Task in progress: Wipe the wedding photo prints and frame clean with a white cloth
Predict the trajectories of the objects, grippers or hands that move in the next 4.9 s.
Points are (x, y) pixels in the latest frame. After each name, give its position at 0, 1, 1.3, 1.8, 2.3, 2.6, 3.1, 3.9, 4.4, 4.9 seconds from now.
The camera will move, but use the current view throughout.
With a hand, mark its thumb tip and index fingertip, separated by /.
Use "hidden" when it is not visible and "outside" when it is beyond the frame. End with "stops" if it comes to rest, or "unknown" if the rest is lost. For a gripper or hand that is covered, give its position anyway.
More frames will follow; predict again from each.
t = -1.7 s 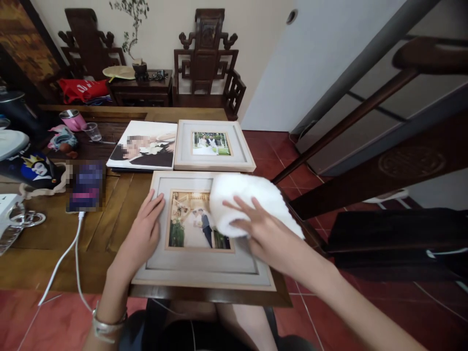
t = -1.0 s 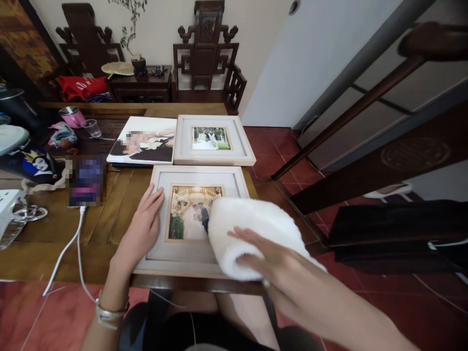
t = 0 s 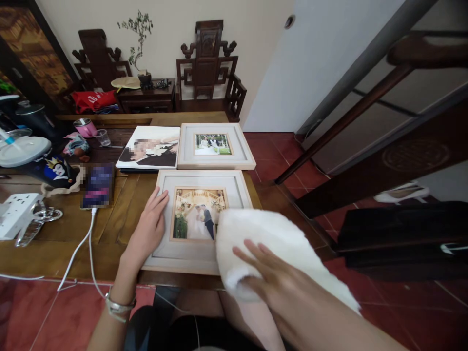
white fluffy cloth: (272, 253) (232, 256) (201, 185) (200, 219) (227, 242) (220, 240) (254, 196) (221, 173) (267, 221) (250, 189)
left hand: (161, 211)/(174, 195) (164, 209)/(174, 195) (164, 205)/(164, 184) (159, 206)/(166, 185) (163, 209)/(172, 196) (161, 210)/(173, 197) (161, 213)/(176, 197) (172, 211)/(175, 196) stops
right hand: (268, 293)/(236, 282) (234, 296)/(201, 286) (196, 211)/(174, 199) (183, 255)/(169, 246) (228, 276)/(204, 282) (222, 276)/(198, 282) (259, 220)/(227, 211) (218, 191)/(203, 190) (275, 257)/(241, 251) (249, 213)/(223, 203)

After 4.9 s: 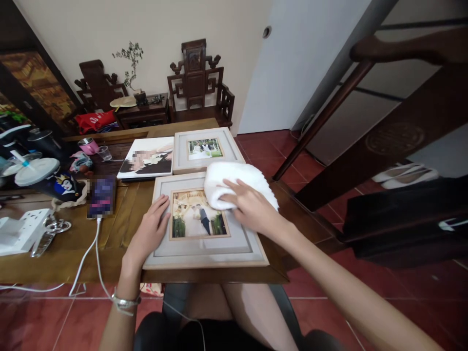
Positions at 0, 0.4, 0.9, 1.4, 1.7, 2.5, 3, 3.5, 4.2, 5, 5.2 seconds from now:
white fluffy cloth: (238, 186) (251, 217) (233, 190) (245, 233) (231, 207) (219, 235) (217, 192) (210, 225) (220, 241) (190, 195) (201, 227)
left hand: (170, 213)/(173, 200) (170, 212)/(172, 199) (170, 213)/(172, 199) (170, 213)/(172, 199) (170, 213)/(171, 199) (170, 213)/(172, 200) (170, 213)/(172, 200) (168, 213)/(173, 200) (168, 212)/(173, 200) (158, 212)/(158, 189) (160, 210)/(163, 192)
right hand: (241, 208)/(217, 202) (250, 251)/(223, 243) (233, 212)/(210, 206) (246, 270)/(216, 262) (236, 234)/(208, 229) (232, 268)/(198, 265) (214, 214)/(194, 210) (214, 255)/(185, 253) (223, 277)/(190, 279) (183, 218)/(169, 218) (199, 259)/(178, 256)

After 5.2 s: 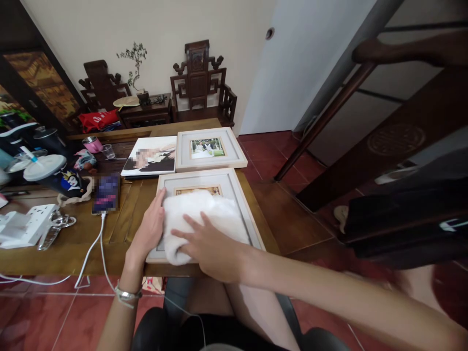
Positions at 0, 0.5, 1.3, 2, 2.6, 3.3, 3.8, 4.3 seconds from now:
white fluffy cloth: (203, 222) (205, 228) (201, 175) (262, 211) (207, 178) (203, 228) (200, 215) (251, 212)
left hand: (164, 206)/(167, 189) (167, 209)/(174, 198) (164, 212)/(176, 199) (164, 211)/(175, 198) (164, 212)/(175, 199) (163, 206)/(168, 190) (162, 206)/(165, 188) (164, 212)/(176, 201)
right hand: (202, 253)/(181, 250) (205, 260)/(183, 262) (201, 194)/(184, 194) (261, 240)/(232, 234) (200, 203)/(182, 197) (195, 262)/(173, 255) (189, 240)/(174, 236) (263, 232)/(235, 241)

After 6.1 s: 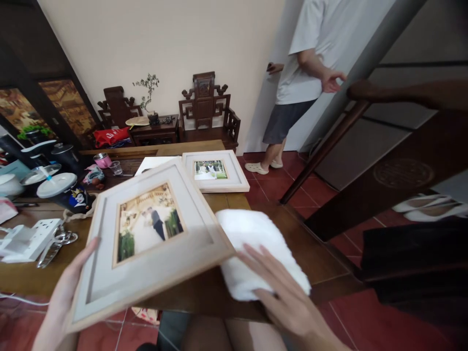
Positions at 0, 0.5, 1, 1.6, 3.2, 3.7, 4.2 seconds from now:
white fluffy cloth: (260, 253) (236, 266) (236, 266) (236, 266) (234, 270) (234, 270) (248, 269)
framed wedding photo with golden arch: (148, 229) (198, 166) (210, 163) stops
close-up wedding couple print: (155, 163) (155, 163) (155, 163) (154, 162) (127, 177) (127, 249) (146, 258)
left hand: (99, 245)/(114, 244) (160, 162)/(165, 169) (189, 163)/(184, 161) (181, 164)/(176, 166) (107, 164)/(94, 170) (112, 226)/(99, 233) (135, 225)/(128, 231)
right hand: (256, 286)/(237, 274) (244, 170)/(240, 168) (242, 170)/(244, 173) (240, 173)/(244, 169) (251, 245)/(254, 230) (240, 240)/(251, 252) (265, 247)/(274, 247)

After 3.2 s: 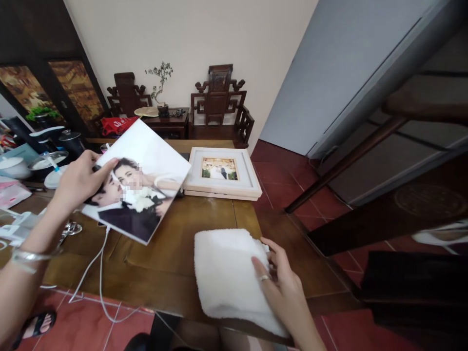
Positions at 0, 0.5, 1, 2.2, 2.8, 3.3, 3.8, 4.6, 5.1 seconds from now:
white fluffy cloth: (235, 278) (236, 279) (250, 280) (252, 267) (247, 244) (243, 230) (245, 252) (247, 276) (235, 212)
close-up wedding couple print: (137, 180) (133, 254) (151, 262) (195, 243) (201, 242) stops
left hand: (116, 161)/(102, 164) (118, 224)/(104, 229) (140, 224)/(133, 228) (193, 212)/(189, 210) (175, 241)/(168, 217) (178, 237)/(180, 225) (177, 241)/(180, 224) (176, 242)/(178, 220) (177, 241)/(178, 219)
right hand: (257, 258)/(260, 242) (246, 252)/(256, 264) (271, 263)/(280, 262) (272, 293)/(266, 281) unknown

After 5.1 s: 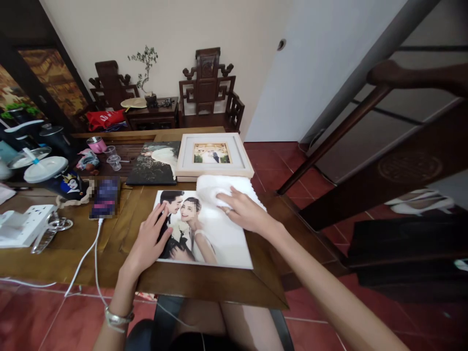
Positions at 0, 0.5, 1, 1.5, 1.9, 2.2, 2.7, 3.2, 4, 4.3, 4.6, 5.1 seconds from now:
white fluffy cloth: (228, 194) (240, 262) (224, 195) (234, 255) (224, 200) (232, 247) (225, 199) (237, 262) (231, 227) (232, 266) (224, 200) (236, 272)
right hand: (227, 207)/(215, 207) (245, 295)/(227, 300) (222, 211)/(206, 206) (236, 292)/(216, 293) (220, 217)/(203, 211) (231, 282)/(212, 280) (222, 216)/(207, 213) (241, 301)/(224, 304) (230, 253)/(211, 249) (240, 306)/(216, 308) (223, 218)/(207, 218) (235, 304)/(227, 316)

